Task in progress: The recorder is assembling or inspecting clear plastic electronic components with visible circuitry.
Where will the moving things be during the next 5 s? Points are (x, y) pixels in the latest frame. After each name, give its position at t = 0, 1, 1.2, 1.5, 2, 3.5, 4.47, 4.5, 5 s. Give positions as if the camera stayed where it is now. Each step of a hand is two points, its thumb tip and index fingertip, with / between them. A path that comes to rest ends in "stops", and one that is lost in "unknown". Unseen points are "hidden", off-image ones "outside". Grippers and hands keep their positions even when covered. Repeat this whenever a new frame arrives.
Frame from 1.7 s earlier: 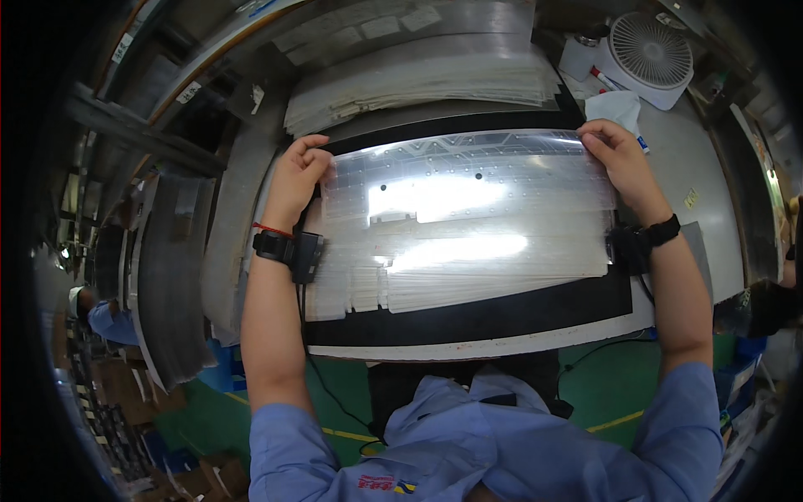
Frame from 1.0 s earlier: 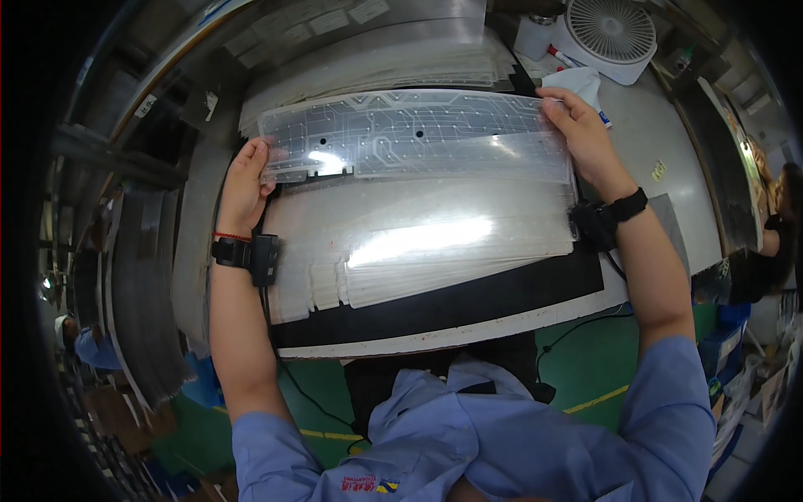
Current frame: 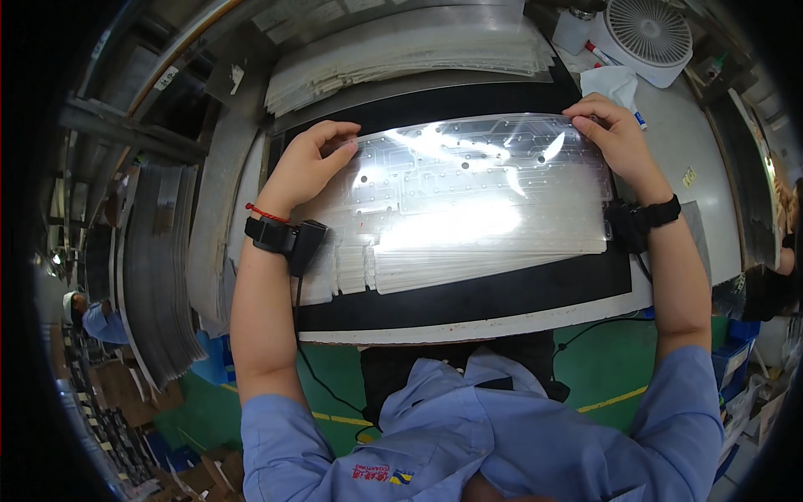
left hand: (354, 149)/(356, 133) (347, 162)/(346, 165) (345, 161)/(345, 165) (344, 158)/(344, 163) (347, 149)/(346, 165) (344, 136)/(337, 155) (350, 146)/(348, 155) (348, 145)/(346, 155) (361, 151)/(355, 152)
right hand: (575, 123)/(564, 111) (579, 113)/(574, 111) stops

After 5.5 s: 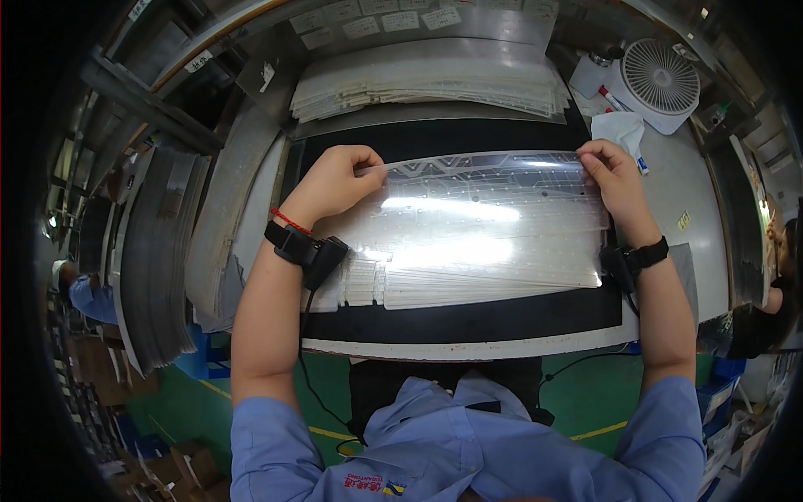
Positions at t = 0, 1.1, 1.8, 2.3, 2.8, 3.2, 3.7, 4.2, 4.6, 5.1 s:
clear plastic circuit sheet: (477, 195) (469, 189) (471, 189) (476, 193) (483, 188) (486, 196) (486, 195) (485, 190) (481, 180) (480, 178)
left hand: (379, 172)/(375, 175) (339, 135)/(342, 155) (346, 138)/(341, 156) (376, 160)/(372, 167) (361, 156)/(363, 160) (379, 178)/(377, 180) (375, 175)/(375, 182) (367, 159)/(368, 173) (346, 144)/(351, 153) (344, 140)/(349, 148)
right hand: (584, 156)/(578, 154) (588, 153)/(581, 151) (588, 154)/(581, 153) (586, 156)/(580, 154) (600, 147)/(594, 144) (592, 151)/(587, 148) (593, 151)/(587, 147) (596, 148)/(590, 146) stops

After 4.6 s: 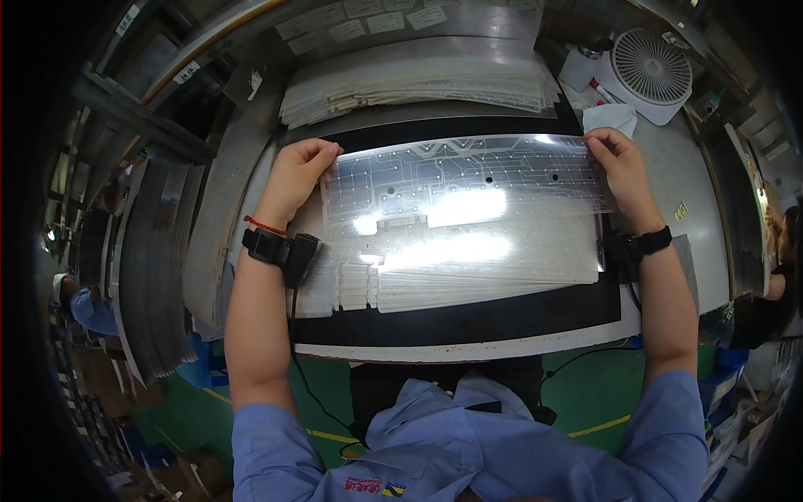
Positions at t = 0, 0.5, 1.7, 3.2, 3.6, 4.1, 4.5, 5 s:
clear plastic circuit sheet: (472, 178) (471, 177) (527, 257) (520, 259) (515, 259) (518, 258) stops
left hand: (335, 148)/(341, 157) (333, 144)/(339, 152) (438, 278)/(431, 271) (437, 277)/(430, 270) (437, 277)/(433, 266) (434, 275)/(438, 255) stops
right hand: (591, 140)/(584, 139) (592, 139)/(585, 139) (503, 283)/(487, 268) (494, 296)/(482, 260) (520, 287)/(515, 255) (518, 287)/(525, 263) (517, 289)/(507, 254) (556, 190)/(558, 169)

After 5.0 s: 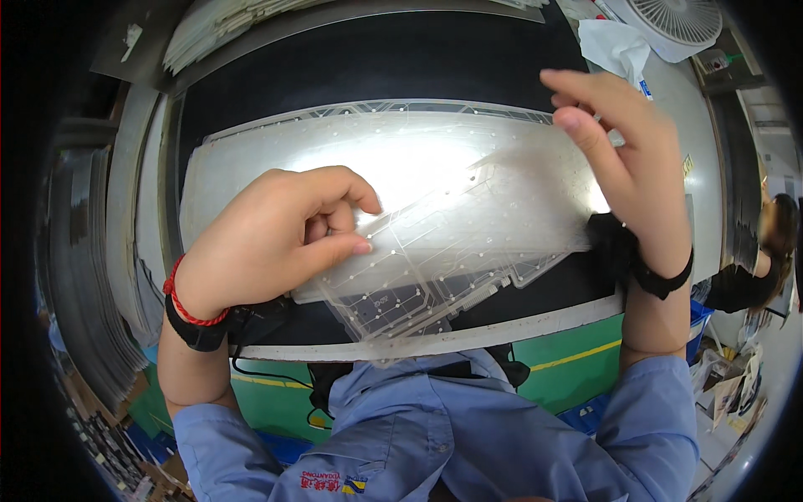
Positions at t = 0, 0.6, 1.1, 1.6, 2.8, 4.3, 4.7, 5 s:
clear plastic circuit sheet: (496, 226) (421, 166) (423, 155) (416, 79) (771, 343) (780, 255) (665, 66) (389, 180)
left hand: (358, 249)/(365, 215) (262, 130)/(270, 122) (263, 121)/(275, 112) (215, 85)/(233, 86) (144, 93)/(155, 82) (145, 109)/(174, 129) (175, 75)/(302, 57) (277, 150)/(279, 124)
right hand: (555, 122)/(557, 89) (570, 129)/(573, 108) (570, 120)/(578, 109) (561, 90)/(568, 80) unknown

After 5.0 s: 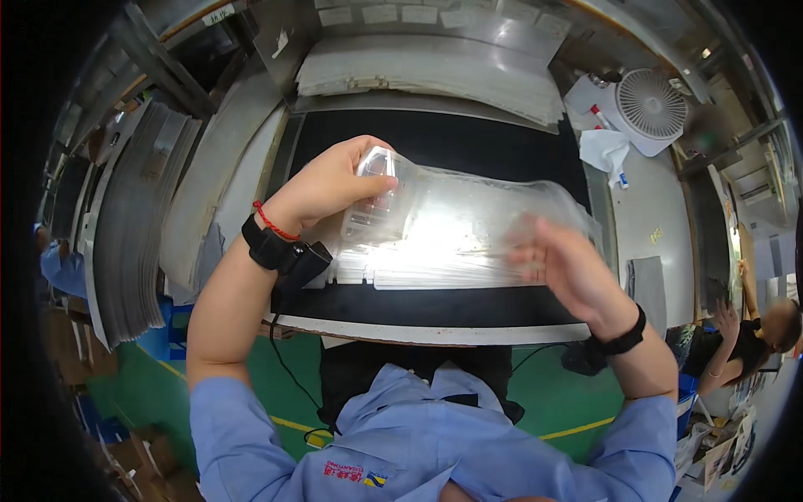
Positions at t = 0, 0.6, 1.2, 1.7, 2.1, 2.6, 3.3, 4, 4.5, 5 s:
clear plastic circuit sheet: (464, 213) (489, 247) (480, 245) (482, 244) (487, 250) (491, 240) (452, 128) hidden hidden hidden
clear plastic circuit sheet: hidden hidden hidden hidden hidden hidden hidden (457, 185) (458, 174) (501, 215)
left hand: (397, 179)/(396, 164) (393, 210)/(386, 212) (389, 214)/(386, 213) (389, 212)/(385, 213) (389, 212)/(384, 214) (370, 177)/(367, 184) (296, 100)/(313, 93) (301, 102)/(317, 107) (325, 125)/(331, 127) (383, 188)/(380, 183)
right hand: (537, 226)/(512, 230) (441, 257)/(437, 237) (454, 285)/(435, 241) (436, 279)/(431, 241) (419, 299)/(425, 265) (476, 354)/(484, 346) (641, 129)/(632, 126) (570, 180)/(567, 176) (569, 176)/(565, 169) (490, 266)/(487, 251)

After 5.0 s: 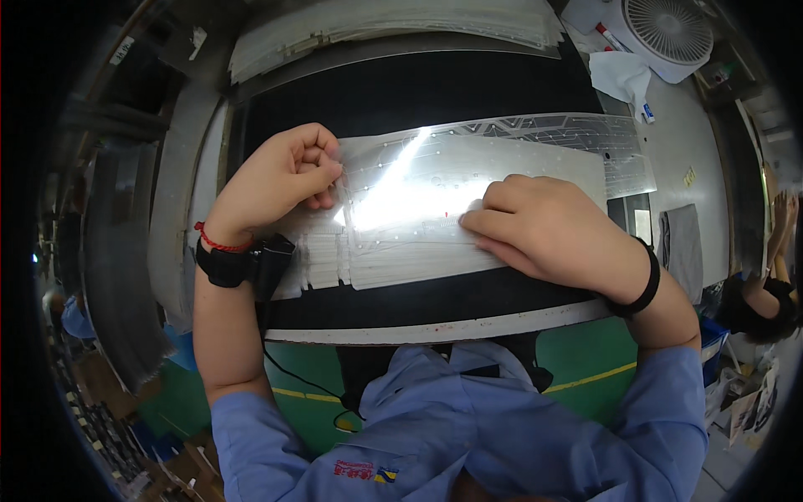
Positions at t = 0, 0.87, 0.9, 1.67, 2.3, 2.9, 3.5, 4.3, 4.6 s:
clear plastic circuit sheet: (496, 176) (484, 176) (484, 175) (485, 178) (487, 180) (484, 177) (485, 177) (468, 153) (416, 74)
left hand: (341, 168)/(338, 162) (342, 169)/(338, 164) (342, 169)/(337, 164) (344, 168)/(337, 164) (344, 166)/(337, 165) (344, 166)/(338, 163) (343, 167)/(337, 164) (319, 135)/(324, 125) (219, 94)/(233, 81)
right hand: (488, 244)/(482, 226) (488, 269)/(467, 220) (487, 269)/(466, 220) (489, 264)/(468, 218) (490, 268)/(468, 223) (485, 264)/(465, 220) (485, 263)/(464, 219) (537, 187)/(549, 168) (641, 86)/(631, 71)

